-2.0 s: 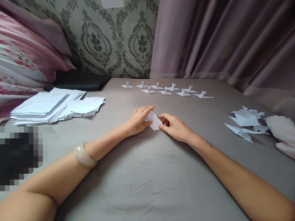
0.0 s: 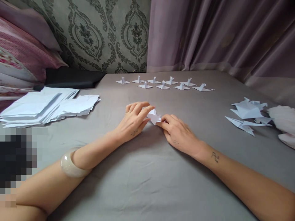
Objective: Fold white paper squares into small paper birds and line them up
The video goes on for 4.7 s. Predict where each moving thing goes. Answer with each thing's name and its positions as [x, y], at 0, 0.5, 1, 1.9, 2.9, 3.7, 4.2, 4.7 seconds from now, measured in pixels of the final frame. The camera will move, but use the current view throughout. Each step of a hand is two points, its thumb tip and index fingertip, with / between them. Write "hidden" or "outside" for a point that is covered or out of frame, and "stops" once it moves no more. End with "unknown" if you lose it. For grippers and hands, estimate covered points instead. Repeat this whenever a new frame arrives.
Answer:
white folded origami paper: [154, 117] [155, 114] [157, 114] [154, 118] [154, 117] [156, 116] [155, 116] [157, 122]
left hand: [148, 118]/[154, 109] [155, 126]/[157, 126] [157, 131]/[163, 125] [149, 124]/[150, 126] [152, 122]/[148, 113] [155, 131]/[158, 130] [153, 126]/[155, 124] [153, 117]/[159, 113]
right hand: [165, 127]/[156, 125] [168, 131]/[160, 133] [175, 121]/[173, 123] [166, 121]/[164, 126] [165, 129]/[159, 130] unknown

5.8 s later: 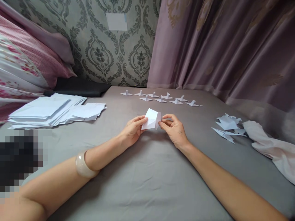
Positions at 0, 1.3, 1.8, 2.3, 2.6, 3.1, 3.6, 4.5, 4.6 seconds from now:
white folded origami paper: [152, 120] [155, 119] [154, 119] [154, 122] [154, 123] [156, 125] [155, 129] [157, 126] [157, 126]
left hand: [149, 119]/[148, 117] [151, 121]/[150, 117] [152, 124]/[153, 121] [152, 120]/[148, 111] [154, 123]/[153, 120] [154, 124]/[154, 124] [155, 126]/[151, 128] [157, 129]/[152, 127] [158, 131]/[154, 129]
right hand: [159, 122]/[163, 119] [164, 121]/[164, 118] [161, 124]/[159, 122] [160, 125]/[159, 122] [161, 124]/[160, 122] [160, 124]/[159, 123] [160, 123]/[154, 124] [156, 127]/[155, 130] [157, 126]/[157, 131]

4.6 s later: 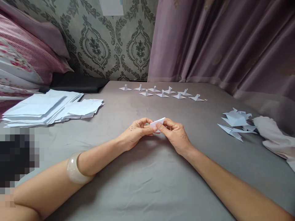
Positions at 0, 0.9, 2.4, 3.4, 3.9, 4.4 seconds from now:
left hand: [158, 129]/[154, 127] [155, 124]/[153, 127] [153, 123]/[154, 125] [156, 124]/[153, 121] [158, 121]/[154, 122] [158, 119]/[155, 115]
right hand: [157, 124]/[157, 130] [157, 124]/[156, 128] [161, 125]/[159, 127] [162, 126]/[162, 129] [160, 124]/[162, 117] [161, 120]/[160, 118]

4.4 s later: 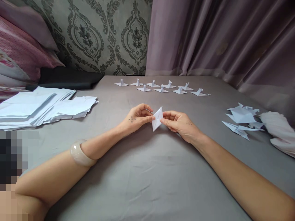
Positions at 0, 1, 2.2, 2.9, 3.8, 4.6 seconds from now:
white folded origami paper: [157, 119] [157, 125] stops
left hand: [157, 118]/[153, 114] [153, 127]/[154, 127] [153, 123]/[149, 126] [150, 128]/[155, 129] [146, 124]/[153, 125] [157, 121]/[152, 122]
right hand: [160, 119]/[159, 116] [164, 128]/[158, 127] [160, 120]/[162, 125] [162, 124]/[155, 124] [167, 127]/[157, 128] [168, 124]/[159, 124]

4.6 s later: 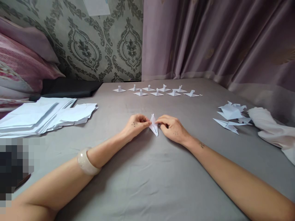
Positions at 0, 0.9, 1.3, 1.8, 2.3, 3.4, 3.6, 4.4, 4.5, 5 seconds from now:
white folded origami paper: [154, 125] [156, 117] [154, 119] [155, 120] [154, 121] [151, 120] [153, 124] [156, 127] [154, 125] [153, 125]
left hand: [153, 122]/[149, 123] [153, 118]/[153, 116] [152, 117]/[152, 116] [153, 120]/[153, 120] [155, 122]/[152, 121] [154, 120]/[153, 122] [156, 123]/[154, 125] [157, 125]/[157, 128] [155, 122]/[156, 125] [150, 122]/[150, 120]
right hand: [164, 124]/[155, 124] [161, 116]/[158, 119] [158, 118]/[156, 120] [157, 122]/[154, 121] [157, 122]/[153, 121] [154, 122]/[155, 122] [154, 120]/[153, 119] [157, 115]/[155, 120] [156, 115]/[153, 119] [156, 122]/[157, 121]

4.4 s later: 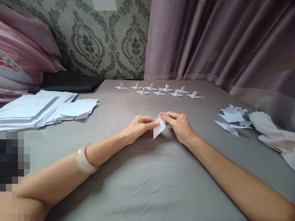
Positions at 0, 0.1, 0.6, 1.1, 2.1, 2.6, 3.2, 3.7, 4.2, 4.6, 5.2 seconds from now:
white folded origami paper: [159, 126] [157, 124] [155, 124] stops
left hand: [161, 123]/[160, 127] [159, 121]/[159, 124] [153, 121]/[152, 119] [150, 122]/[153, 123] [150, 121]/[149, 125] [151, 123]/[150, 125] [151, 121]/[148, 126] [151, 122]/[147, 125] [149, 123]/[153, 126] [145, 128]/[150, 130] [150, 123]/[149, 124]
right hand: [161, 113]/[159, 119] [160, 113]/[156, 118] [158, 121]/[159, 120] [158, 122]/[156, 124] [157, 122]/[157, 126] [158, 126]/[156, 127] [157, 123]/[158, 127] [157, 122]/[159, 126] [157, 123]/[153, 124] [166, 127]/[153, 124] [159, 122]/[157, 121]

